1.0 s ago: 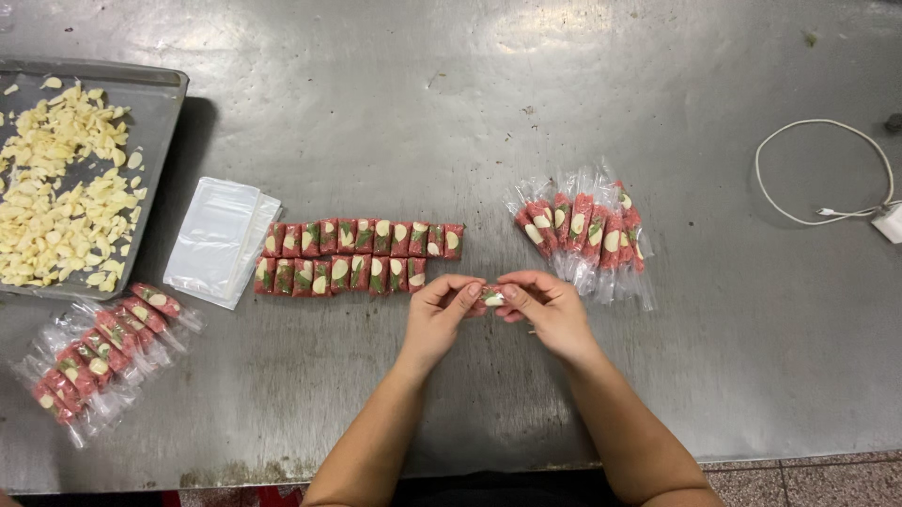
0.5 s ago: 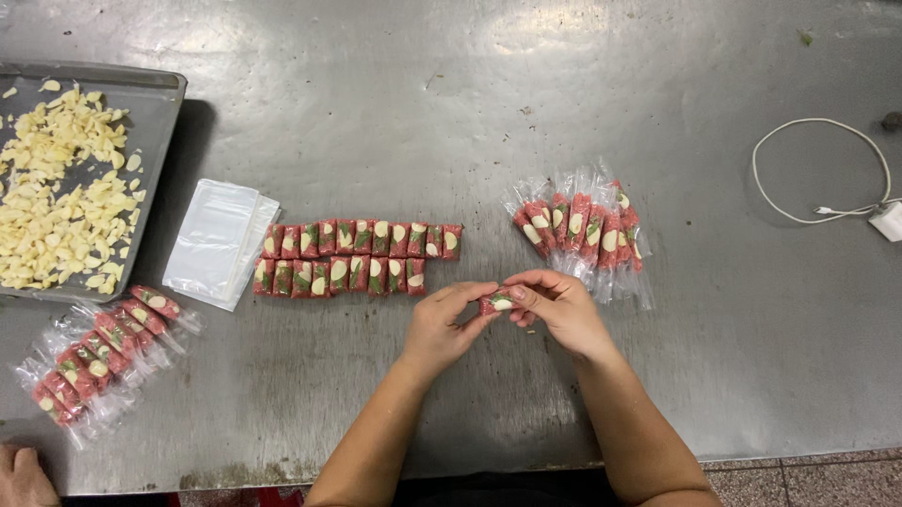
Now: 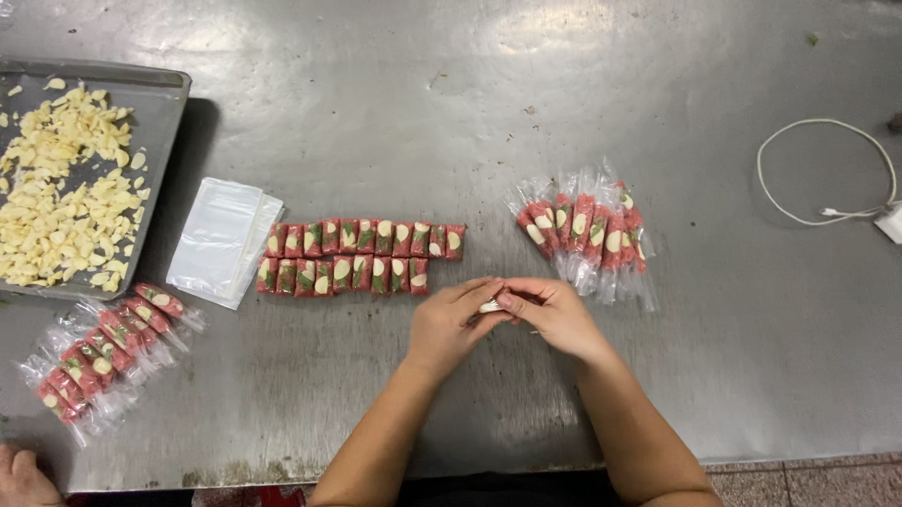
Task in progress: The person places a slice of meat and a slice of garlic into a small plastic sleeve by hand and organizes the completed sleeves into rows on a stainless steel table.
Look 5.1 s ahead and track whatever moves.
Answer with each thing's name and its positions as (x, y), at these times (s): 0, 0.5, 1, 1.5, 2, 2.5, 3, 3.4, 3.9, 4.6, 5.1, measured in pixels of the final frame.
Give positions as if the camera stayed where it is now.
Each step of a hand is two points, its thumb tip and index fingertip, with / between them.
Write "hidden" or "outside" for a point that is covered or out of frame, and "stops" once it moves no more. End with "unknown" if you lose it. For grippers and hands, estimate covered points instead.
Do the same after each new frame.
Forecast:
short wrapped meat roll with garlic: (490, 304) (439, 282) (434, 275) (436, 263) stops
meat and garlic roll in clear plastic sleeve: (545, 224) (545, 224) (545, 224) (545, 224) (558, 222) (431, 272) (445, 265) (453, 272) (456, 264) (456, 275) (455, 273)
left hand: (508, 318)/(501, 280) (444, 305)/(428, 243) (440, 302)/(434, 248) (449, 305)/(424, 241) (444, 292)/(422, 244) (442, 283)/(445, 272) (421, 275)/(430, 262) (420, 273)/(455, 282) (428, 269)/(443, 262) (426, 278)/(441, 272) (422, 278)/(440, 270)
right hand: (505, 298)/(491, 286) (436, 274)/(437, 260) (440, 279)/(436, 261) (534, 237)/(553, 221) (548, 224)/(560, 223) (445, 287)/(447, 266) (463, 276)/(447, 274) (481, 252)/(484, 282) (516, 231)/(506, 238) (505, 261)/(503, 261) (512, 249)/(516, 231)

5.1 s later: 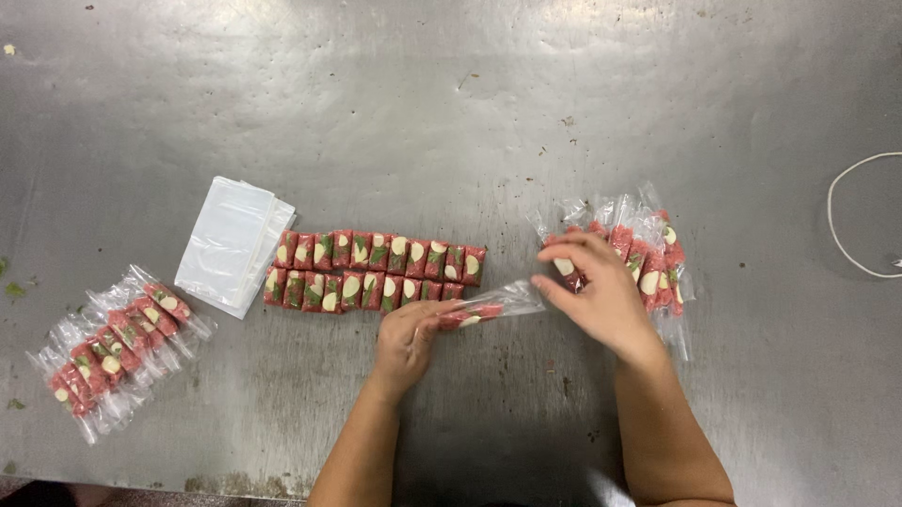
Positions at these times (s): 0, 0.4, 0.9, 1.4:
left hand: (436, 318)/(457, 304) (425, 307)/(449, 305) (428, 300)/(467, 303) (440, 308)/(453, 330)
right hand: (537, 284)/(544, 263) (513, 323)/(523, 315) (501, 295)/(485, 315) (500, 284)/(499, 311)

